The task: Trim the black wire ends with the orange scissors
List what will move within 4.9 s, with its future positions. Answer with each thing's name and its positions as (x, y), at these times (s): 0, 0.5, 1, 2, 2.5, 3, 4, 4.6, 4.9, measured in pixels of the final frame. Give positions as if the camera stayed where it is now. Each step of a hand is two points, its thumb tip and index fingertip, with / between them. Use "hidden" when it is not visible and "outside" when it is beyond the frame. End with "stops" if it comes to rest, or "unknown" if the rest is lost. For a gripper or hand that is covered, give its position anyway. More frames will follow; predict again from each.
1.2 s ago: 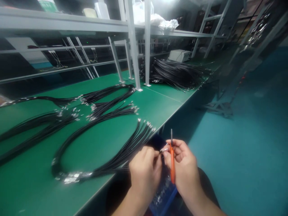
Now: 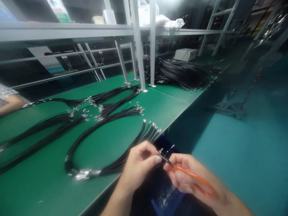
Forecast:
orange-handled scissors: (187, 173) (185, 171) (194, 172) (187, 156) (185, 159) (184, 159) (177, 161) (175, 158) (173, 156)
taped bundle of black wires: (110, 169) (110, 169) (111, 169) (112, 169) (117, 167) (117, 166) (112, 169) (111, 169) (110, 171)
left hand: (162, 157)/(157, 159) (163, 158)/(158, 159) (167, 162)/(166, 164) (151, 155)/(156, 152) (168, 158)/(169, 160) (167, 159)/(170, 162) (160, 151)/(160, 155) (155, 149)/(157, 146) (155, 152)/(157, 148)
right hand: (171, 174)/(167, 170) (172, 172)/(167, 168) (173, 168)/(174, 161) (175, 147)/(179, 143) (173, 149)/(179, 142) (172, 148)/(179, 143) (165, 152)/(169, 146) (164, 149)/(167, 144) (163, 147)/(167, 143)

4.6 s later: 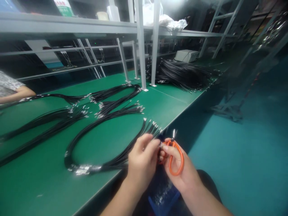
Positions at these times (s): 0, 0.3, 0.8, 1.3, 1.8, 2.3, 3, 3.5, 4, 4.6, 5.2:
orange-handled scissors: (175, 155) (173, 153) (172, 152) (168, 156) (172, 181) (172, 178) (173, 180) (174, 179) (183, 175) (191, 159) (182, 157)
left hand: (155, 146)/(158, 143) (155, 150)/(158, 146) (158, 151)/(156, 153) (159, 153)/(159, 153) (154, 149)/(154, 149) (158, 153)/(158, 154) (157, 151)/(158, 151) (158, 153)/(158, 154) (162, 154)/(164, 155) (144, 149)/(146, 150) (167, 156)/(163, 159)
right hand: (164, 146)/(168, 142) (163, 144)/(167, 141) (161, 142)/(168, 138) (159, 148)/(164, 142) (159, 175)/(160, 164) (153, 167)/(157, 165) (156, 176)/(160, 171) (157, 169)/(161, 167) (166, 165)/(170, 160) (176, 147)/(179, 143) (171, 147)/(177, 141)

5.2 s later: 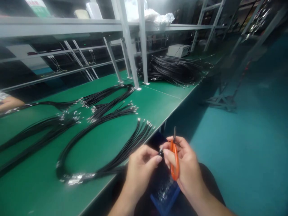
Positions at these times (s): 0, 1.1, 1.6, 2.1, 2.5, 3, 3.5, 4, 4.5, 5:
orange-handled scissors: (174, 157) (163, 159) (165, 158) (163, 155) (161, 153) (160, 152) (157, 154) (156, 153) (162, 176) (163, 176)
taped bundle of black wires: (107, 170) (103, 171) (102, 172) (100, 172) (100, 173) (100, 173) (100, 173) (101, 172) (102, 171) (104, 171)
left hand: (160, 156)/(157, 160) (156, 152)/(153, 152) (150, 147)/(151, 151) (146, 148)/(148, 145) (147, 153)/(148, 151) (149, 151)/(149, 154) (147, 149)/(146, 152) (147, 151)/(147, 154) (143, 149)/(142, 149) (147, 152)/(146, 152)
right hand: (163, 147)/(169, 140) (152, 151)/(159, 143) (155, 150)/(158, 143) (154, 146)/(157, 141) (153, 145)/(156, 140) (149, 143)/(157, 136) (151, 147)/(154, 139) (151, 151)/(150, 145) (146, 174)/(148, 165) (145, 167)/(147, 164)

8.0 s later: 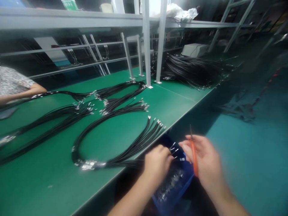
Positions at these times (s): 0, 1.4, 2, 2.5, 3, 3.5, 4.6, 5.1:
orange-handled scissors: (194, 154) (189, 154) (182, 157) (181, 155) (180, 152) (181, 152) (179, 176) (179, 175)
taped bundle of black wires: (118, 161) (122, 158) (120, 161) (118, 162) (118, 161) stops
left hand: (168, 156)/(169, 157) (173, 154)/(174, 157) (168, 146)/(168, 151) (160, 143)/(162, 141) (165, 149)/(167, 147) (165, 149)/(163, 151) (160, 147)/(159, 147) (165, 149)/(163, 150)
right hand: (180, 144)/(186, 138) (180, 145)/(184, 140) (173, 148)/(176, 143) (173, 144)/(176, 141) (172, 142)/(175, 138) (171, 142)/(179, 136) (163, 170)/(163, 164) (159, 161)/(162, 161)

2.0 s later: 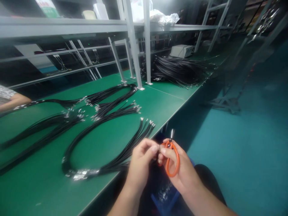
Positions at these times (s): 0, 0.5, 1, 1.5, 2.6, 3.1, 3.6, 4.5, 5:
orange-handled scissors: (171, 156) (170, 153) (169, 151) (170, 151) (169, 174) (169, 174) (174, 175) (175, 175) (186, 158)
left hand: (157, 146)/(158, 151) (150, 144)/(152, 142) (155, 150)/(157, 148) (155, 150)/(154, 152) (151, 148)/(150, 149) (155, 150)/(154, 151) (155, 148)/(153, 149) (156, 150)/(157, 150) (144, 145)/(144, 145)
right hand: (162, 148)/(166, 142) (162, 144)/(165, 141) (160, 143)/(164, 138) (160, 142)/(167, 136) (153, 170)/(154, 165) (149, 162)/(154, 162) (156, 167)/(159, 167) (159, 165)/(163, 163) (173, 145)/(175, 141)

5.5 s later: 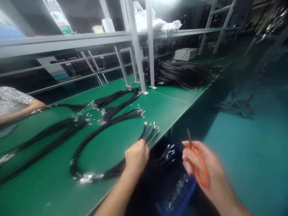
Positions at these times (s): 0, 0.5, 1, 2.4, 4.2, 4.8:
orange-handled scissors: (197, 161) (189, 165) (187, 160) (176, 165) (180, 166) (175, 162)
taped bundle of black wires: (114, 172) (112, 172) (117, 171) (112, 173) (110, 181) (110, 174)
left hand: (144, 146)/(145, 148) (152, 144)/(154, 140) (170, 159)/(172, 163) (164, 157)/(164, 162) (167, 159)/(166, 162) (157, 155)/(162, 151)
right hand: (185, 148)/(184, 144) (174, 152)/(178, 147) (175, 151)/(182, 144) (166, 156)/(171, 149) (166, 158)/(173, 148) (166, 150)/(173, 144)

